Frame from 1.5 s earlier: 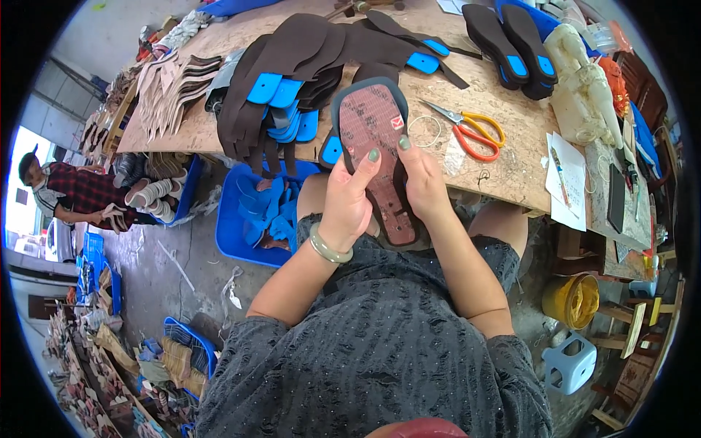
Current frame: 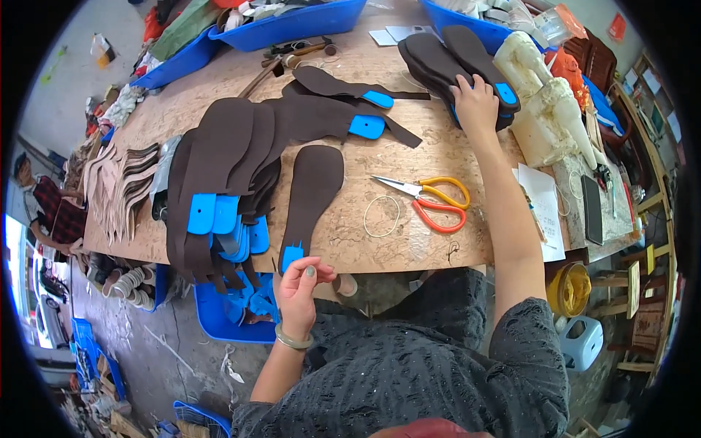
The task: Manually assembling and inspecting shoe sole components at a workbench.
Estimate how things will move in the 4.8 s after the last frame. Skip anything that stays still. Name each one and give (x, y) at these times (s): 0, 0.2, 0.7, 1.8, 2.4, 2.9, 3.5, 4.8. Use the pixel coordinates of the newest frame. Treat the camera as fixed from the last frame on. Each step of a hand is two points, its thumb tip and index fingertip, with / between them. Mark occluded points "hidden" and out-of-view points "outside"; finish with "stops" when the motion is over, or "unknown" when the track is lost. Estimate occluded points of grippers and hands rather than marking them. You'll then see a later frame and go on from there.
brown shoe sole with blue heel and edge strip: (323, 118) (323, 118) (334, 113) (367, 279) (349, 268) (392, 330) (353, 354) (331, 354)
left hand: (310, 267)/(318, 258) (315, 264)/(323, 256) (319, 263)/(329, 252) (366, 268)/(364, 245) (352, 265)/(349, 241) (392, 317)/(397, 302) (362, 344)/(325, 273) (365, 342)/(354, 285)
right hand: (454, 91)/(461, 76) (426, 90)/(429, 73) (370, 123)/(362, 96) (388, 245)/(379, 224) (382, 237)/(373, 226) (411, 275)/(392, 256) (371, 287)/(345, 275) (377, 354)/(335, 251)

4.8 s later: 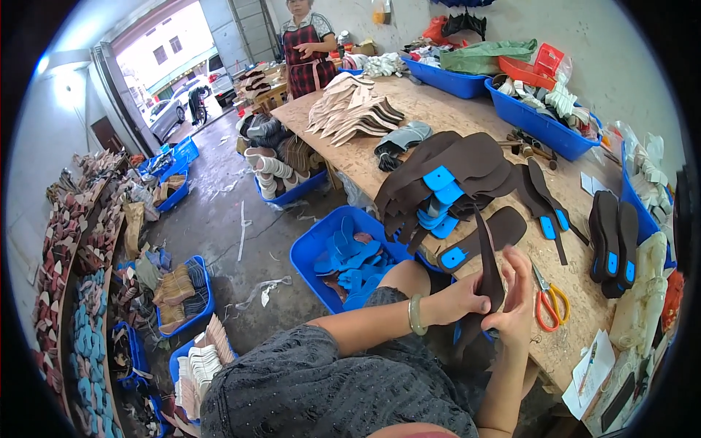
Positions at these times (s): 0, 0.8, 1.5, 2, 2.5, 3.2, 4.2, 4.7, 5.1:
brown shoe sole with blue heel and edge strip: (489, 283) (501, 282) (498, 285) (487, 252) (492, 253) (455, 229) (463, 234) (456, 227) (453, 221)
left hand: (490, 307)/(495, 285) (494, 290)/(504, 309) (496, 293)/(486, 319) (481, 243)/(497, 237) (501, 282)/(511, 275) (479, 256)/(489, 258) (485, 240)/(491, 247) (477, 235)/(484, 243) (477, 237)/(486, 244)
right hand: (477, 331)/(504, 257) (499, 290)/(547, 257) (522, 289)/(503, 289) (472, 294)/(485, 273) (499, 284)/(491, 279) (496, 287)/(481, 275) (502, 299)/(498, 290) (488, 303)/(486, 296) (484, 298)/(481, 292)

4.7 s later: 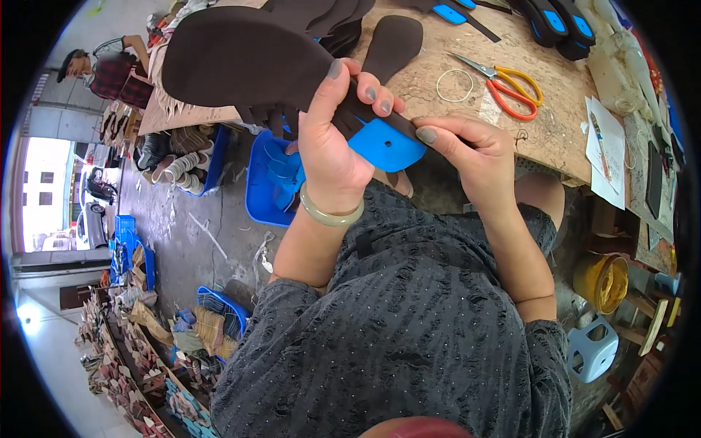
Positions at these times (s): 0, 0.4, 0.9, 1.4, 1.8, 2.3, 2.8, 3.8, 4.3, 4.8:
brown shoe sole with blue heel and edge strip: (301, 79) (297, 77) (385, 116) (369, 136) (394, 136) (417, 135) (416, 132) (414, 145) (414, 145) (407, 159)
left hand: (328, 66)/(351, 68) (336, 69)/(358, 67) (426, 116)/(421, 76) (431, 130)/(426, 121) (443, 107)/(441, 96) (435, 87)/(443, 87) (390, 67)/(415, 64) (390, 76)/(421, 73) (390, 80)/(420, 79) (339, 75)/(386, 89)
right hand: (426, 133)/(418, 125) (416, 130)/(409, 123) (441, 108)/(443, 102) (460, 56)/(447, 44) (462, 51)/(460, 41) (451, 50)/(446, 38) (439, 82)/(424, 71) (430, 92)/(429, 102) (424, 101)/(429, 105) (428, 103)/(420, 113)

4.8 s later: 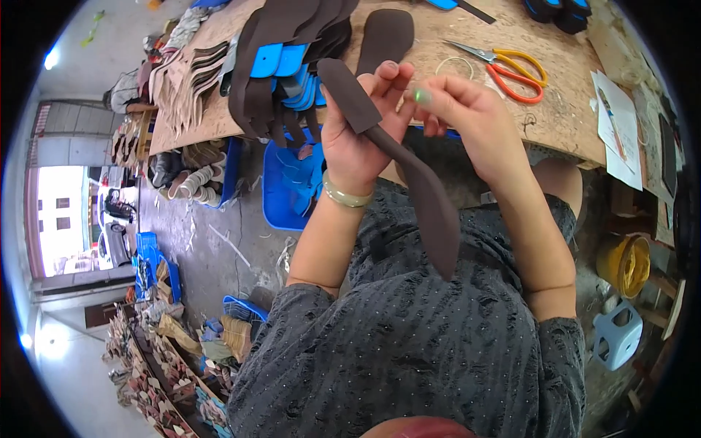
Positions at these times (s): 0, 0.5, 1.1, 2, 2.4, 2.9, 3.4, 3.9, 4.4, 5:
brown shoe sole with blue heel and edge strip: (403, 159) (358, 152) (395, 159) (408, 150) (415, 155) (415, 150) (425, 152) (420, 166) stops
left hand: (322, 81)/(371, 88) (316, 75)/(358, 100) (357, 88)/(372, 92) (392, 95)/(394, 89) (397, 104)/(398, 83) (399, 108)/(397, 85) (417, 111)/(410, 87) (403, 110)/(419, 101) (395, 109)/(424, 107) (383, 106)/(429, 105)
right hand: (418, 98)/(411, 109) (363, 123)/(359, 112) (400, 129)/(407, 110) (418, 149)/(412, 138) (423, 94)/(416, 82) (427, 101)/(420, 95) (429, 113)/(427, 106) (422, 125)/(414, 120) (424, 151)/(420, 133) (440, 131)/(434, 120)

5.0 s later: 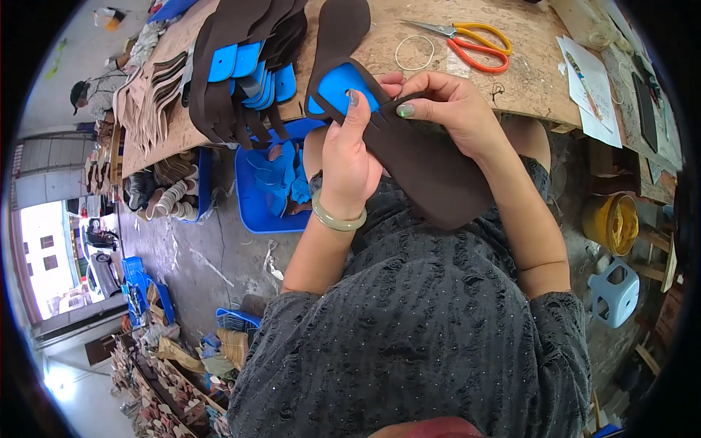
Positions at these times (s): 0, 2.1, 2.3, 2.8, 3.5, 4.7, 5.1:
brown shoe sole with blue heel and edge strip: (396, 146) (417, 204) (389, 170) (375, 123) (348, 126) (400, 153) (387, 153)
left hand: (345, 92)/(394, 85) (444, 240)/(461, 182) (404, 170)/(410, 131) (358, 93)/(353, 72) (344, 82)/(366, 77) (397, 95)/(418, 102) (337, 69)/(400, 86)
right hand: (408, 110)/(400, 99) (425, 177)/(401, 143) (404, 142)/(383, 121) (405, 99)/(397, 82) (407, 74)/(393, 80) (396, 75)/(369, 48) (386, 121)/(364, 53)

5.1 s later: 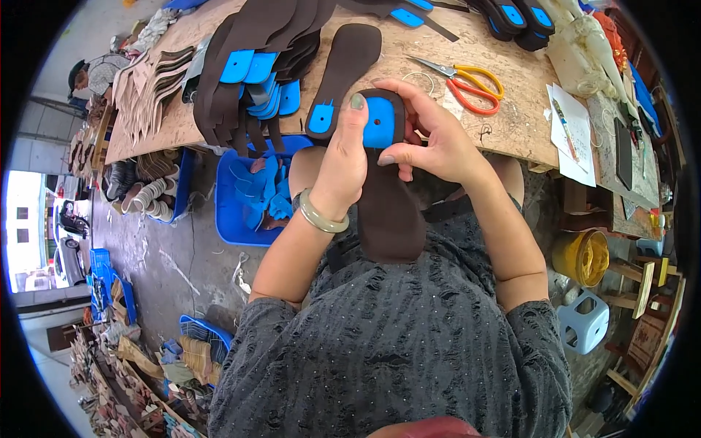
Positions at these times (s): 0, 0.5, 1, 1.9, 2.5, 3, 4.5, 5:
brown shoe sole with blue heel and edge strip: (384, 178) (395, 183) (392, 172) (347, 83) (298, 76) (323, 82) (405, 114) (375, 98)
left hand: (353, 96)/(404, 119) (419, 139)/(421, 153) (367, 98)/(409, 119) (305, 69)/(367, 56) (272, 79)/(320, 44) (286, 107)/(350, 70) (369, 110)/(401, 102) (358, 99)/(339, 86)
right hand: (387, 149)/(378, 85) (396, 108)/(389, 99) (396, 120)/(387, 92) (395, 144)/(359, 135) (371, 108)/(362, 127) (370, 142)/(372, 125) (418, 176)/(384, 162) (389, 163)/(403, 116)

